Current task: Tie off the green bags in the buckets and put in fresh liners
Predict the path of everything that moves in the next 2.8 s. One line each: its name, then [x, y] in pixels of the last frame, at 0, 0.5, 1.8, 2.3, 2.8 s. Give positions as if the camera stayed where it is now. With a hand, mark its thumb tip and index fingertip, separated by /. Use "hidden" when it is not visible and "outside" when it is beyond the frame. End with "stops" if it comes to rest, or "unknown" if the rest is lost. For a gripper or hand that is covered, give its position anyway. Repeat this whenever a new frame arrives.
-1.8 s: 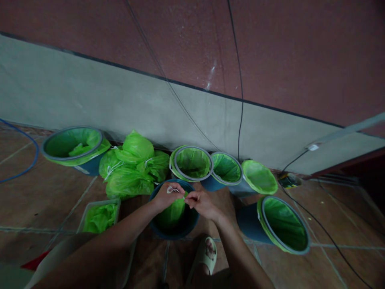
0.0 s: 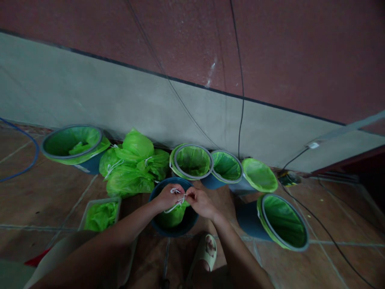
left hand: [186, 197]/[185, 198] [171, 194]/[175, 196] unknown
right hand: [186, 198]/[186, 200] [199, 197]/[197, 197] [184, 199]/[182, 200] [185, 190]/[186, 188] [183, 198]/[179, 196]

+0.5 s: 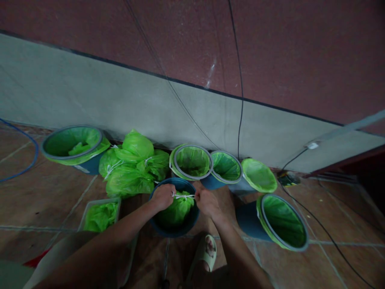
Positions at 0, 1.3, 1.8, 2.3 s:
green bag with white drawstring: [176, 210] [171, 210] [173, 212] [170, 214]
right hand: [199, 197]/[197, 198] [184, 200]/[182, 201] [185, 190]/[186, 189] [183, 199]/[179, 197]

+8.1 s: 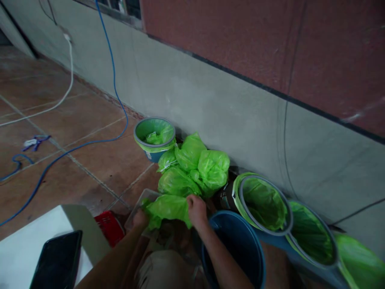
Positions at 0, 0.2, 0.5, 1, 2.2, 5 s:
green plastic bin liner: [168, 209] [222, 189] [262, 209] outside hidden outside
right hand: [191, 200]/[186, 201] [251, 185]/[252, 184] [297, 227]/[300, 225] outside unknown

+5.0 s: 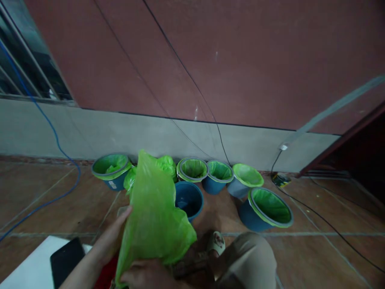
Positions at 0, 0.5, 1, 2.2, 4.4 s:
green plastic bin liner: [153, 218] [128, 241] [119, 253] [186, 187] [190, 195]
left hand: [133, 206]/[142, 211] [96, 248]/[94, 248] unknown
right hand: [132, 286]/outside [169, 213]/[171, 210] [169, 216]/[168, 218] [239, 179]/[236, 173] [248, 189]/[240, 193]

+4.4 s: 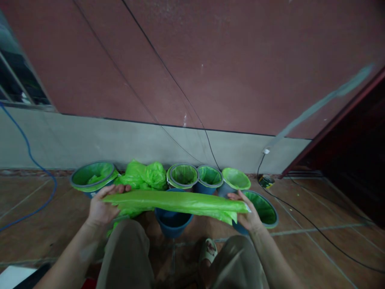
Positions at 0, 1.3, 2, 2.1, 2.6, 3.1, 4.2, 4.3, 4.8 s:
green plastic bin liner: [177, 203] [180, 208] [177, 207] [176, 206] [182, 210] [184, 215] [178, 207] [177, 206] [180, 211]
left hand: [119, 185]/[121, 191] [177, 206]/[178, 205] [178, 197]/[176, 204] [179, 200]/[177, 205] [166, 196]/[169, 197] [180, 198]/[182, 190] [157, 208]/[156, 207] [162, 200]/[159, 201] [169, 202]/[171, 200]
right hand: [234, 193]/[227, 198] [180, 198]/[180, 199] [179, 204]/[180, 202] [178, 204]/[179, 203] [196, 203]/[196, 208] [186, 200]/[184, 202] [198, 202]/[197, 200] [192, 201]/[192, 196] [191, 199]/[189, 199]

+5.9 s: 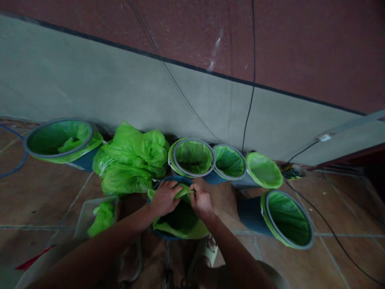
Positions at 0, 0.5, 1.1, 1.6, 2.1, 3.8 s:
green plastic bin liner: [180, 215] [182, 213] [180, 220] stops
left hand: [177, 198]/[181, 191] [163, 186]/[165, 188] [171, 192]/[174, 194] [160, 185]/[163, 186] [166, 191]/[166, 194] [167, 182]/[166, 185]

